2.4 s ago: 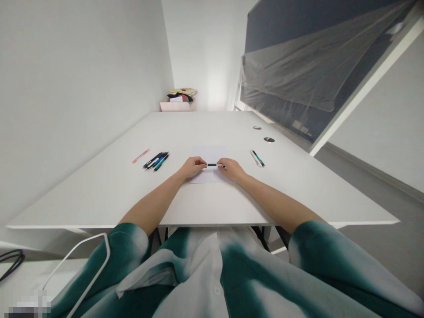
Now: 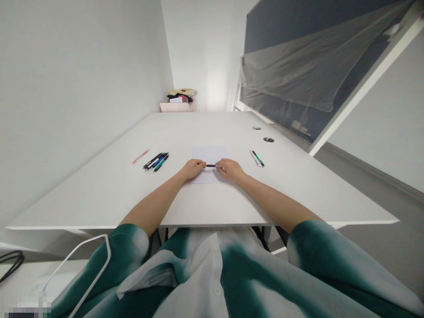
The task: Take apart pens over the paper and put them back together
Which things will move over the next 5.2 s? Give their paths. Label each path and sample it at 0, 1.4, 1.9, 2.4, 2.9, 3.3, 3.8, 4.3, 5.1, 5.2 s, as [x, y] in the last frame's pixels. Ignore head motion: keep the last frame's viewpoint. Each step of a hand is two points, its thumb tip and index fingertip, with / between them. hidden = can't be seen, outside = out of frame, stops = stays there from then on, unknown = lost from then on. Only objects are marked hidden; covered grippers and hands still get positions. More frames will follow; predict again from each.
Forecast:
white pen with black grip: [216, 166] [214, 165] [215, 165] [220, 162] [220, 158] [220, 157] [238, 158] stops
right hand: [217, 167]/[215, 167] [216, 167]/[214, 167] [216, 167]/[214, 167] [222, 161]/[224, 160] [235, 144]/[220, 155] [232, 145]/[219, 154] [224, 156]/[224, 159] [227, 162]/[228, 165] [226, 156]/[230, 161] [224, 156]/[228, 161]

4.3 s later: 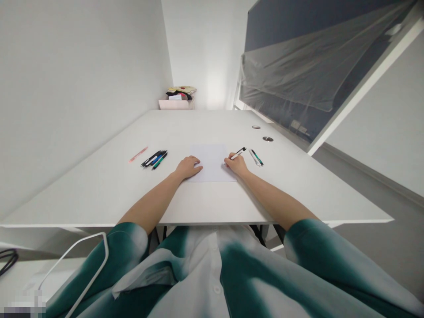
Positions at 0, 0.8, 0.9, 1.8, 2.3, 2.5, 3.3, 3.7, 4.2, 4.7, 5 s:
white pen with black grip: [236, 155] [239, 155] [239, 154] [219, 158] [220, 157] [220, 157] [217, 162] [213, 168] [214, 168] [242, 158] [252, 157]
left hand: [201, 167]/[200, 164] [201, 167]/[200, 164] [202, 166]/[202, 162] [204, 164]/[206, 164] [205, 164]/[207, 164] [205, 164]/[207, 164] [205, 158]/[205, 161] [204, 158]/[206, 160] [206, 161]/[206, 160] [196, 157]/[196, 153] [197, 158]/[199, 157]
right hand: [227, 160]/[227, 163] [226, 155]/[229, 159] [223, 155]/[227, 159] [233, 147]/[221, 155] [232, 151]/[223, 154] [233, 149]/[222, 155] [222, 160]/[219, 163] [212, 169]/[213, 169] [213, 170]/[212, 169] [241, 158]/[240, 157] [251, 158]/[251, 157]

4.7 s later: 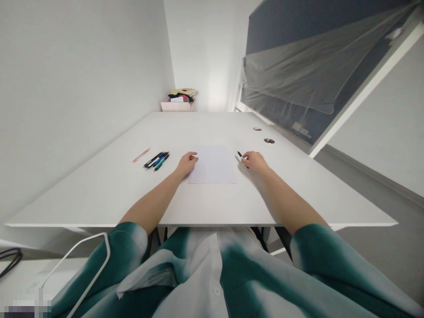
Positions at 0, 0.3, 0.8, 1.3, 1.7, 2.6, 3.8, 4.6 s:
white pen with black grip: [243, 160] [253, 159] stops
green pen with black grip: [162, 163] [162, 163] [162, 163] [162, 163] [162, 163] [162, 163] hidden [181, 159]
left hand: [197, 159]/[198, 155] [198, 160]/[200, 158] [198, 160]/[200, 160] [198, 161]/[200, 161] [198, 161]/[200, 162] [196, 166]/[198, 163] [165, 158]/[165, 157] [182, 153]/[183, 151]
right hand: [242, 160]/[241, 159] [252, 159]/[252, 159] [253, 160]/[252, 159] [253, 159]/[254, 158] [253, 158]/[255, 158] [229, 165]/[227, 164] stops

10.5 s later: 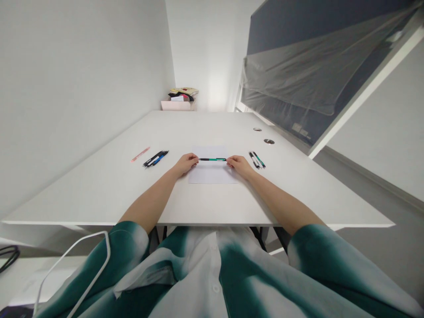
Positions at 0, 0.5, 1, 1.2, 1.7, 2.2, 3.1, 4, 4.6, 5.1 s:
right hand: [224, 160]/[226, 163] [224, 159]/[227, 163] [224, 158]/[228, 164] [225, 158]/[228, 164] [225, 158]/[228, 164] [224, 157]/[227, 165] [225, 157]/[228, 165] [225, 159]/[226, 160] [221, 163]/[221, 169] [221, 163]/[222, 169]

